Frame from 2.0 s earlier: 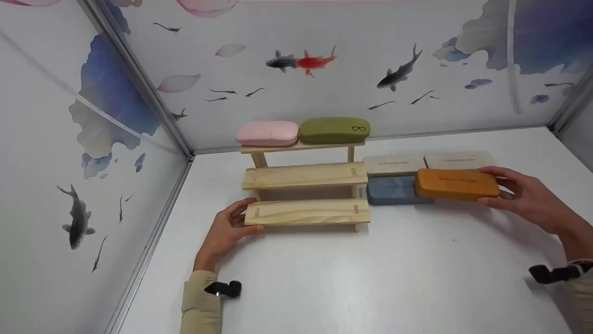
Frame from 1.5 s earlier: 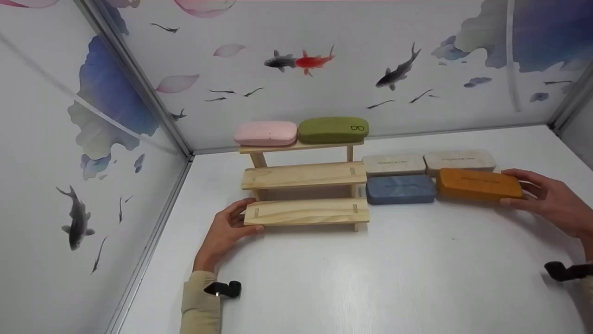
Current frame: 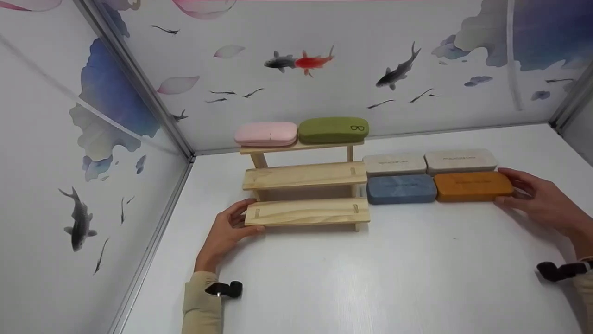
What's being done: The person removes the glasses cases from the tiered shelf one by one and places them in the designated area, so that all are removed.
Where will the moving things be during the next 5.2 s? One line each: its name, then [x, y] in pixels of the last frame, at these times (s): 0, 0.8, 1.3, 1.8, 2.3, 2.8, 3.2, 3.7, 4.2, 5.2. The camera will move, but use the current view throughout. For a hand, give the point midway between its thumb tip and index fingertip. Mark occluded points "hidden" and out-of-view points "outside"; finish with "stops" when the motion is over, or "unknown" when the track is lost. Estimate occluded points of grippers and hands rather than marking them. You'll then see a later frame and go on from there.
right hand: [495, 184] [501, 172] [484, 163] [445, 165] [413, 157] [387, 147] [370, 139] [361, 131] [358, 130] [367, 137]

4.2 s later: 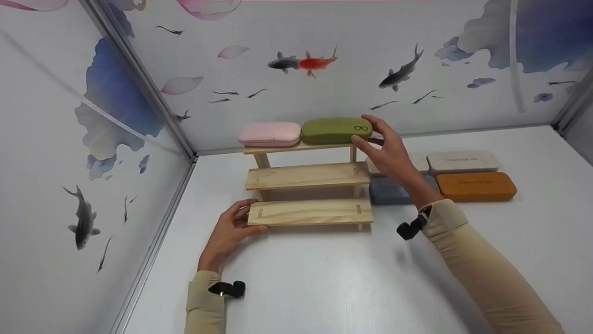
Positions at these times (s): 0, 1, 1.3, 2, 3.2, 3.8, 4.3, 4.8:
green glasses case: [337, 131] [347, 133] [352, 135] [362, 142] [393, 174] [412, 188] [412, 203] [410, 213]
right hand: [361, 130] [371, 137] [376, 139] [387, 146] [420, 176] [438, 190] [436, 201] [431, 210]

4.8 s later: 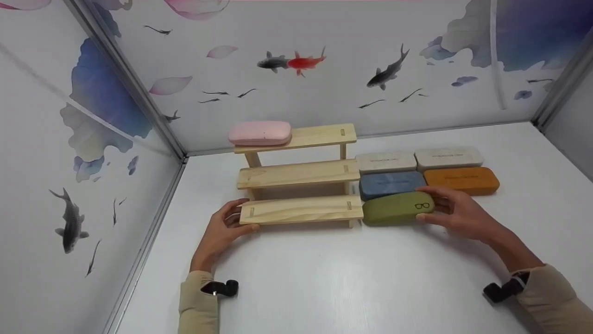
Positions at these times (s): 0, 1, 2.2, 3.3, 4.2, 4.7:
right hand: [419, 205] [423, 211] [427, 197] [339, 172] [297, 137] [286, 135]

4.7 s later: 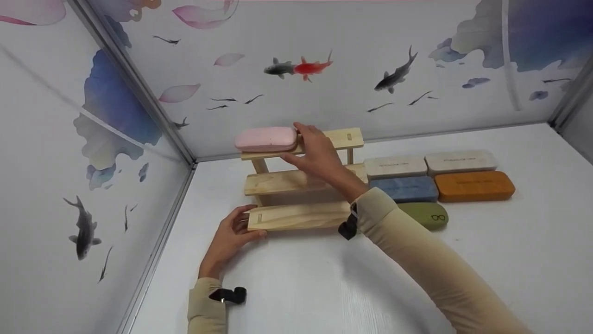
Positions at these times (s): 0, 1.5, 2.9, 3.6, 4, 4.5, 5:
pink glasses case: [266, 139] [276, 142] [345, 174] [389, 178] [409, 190] [435, 201] [465, 206]
right hand: [293, 141] [297, 145] [373, 176] [417, 180] [436, 189] [463, 200] [492, 202]

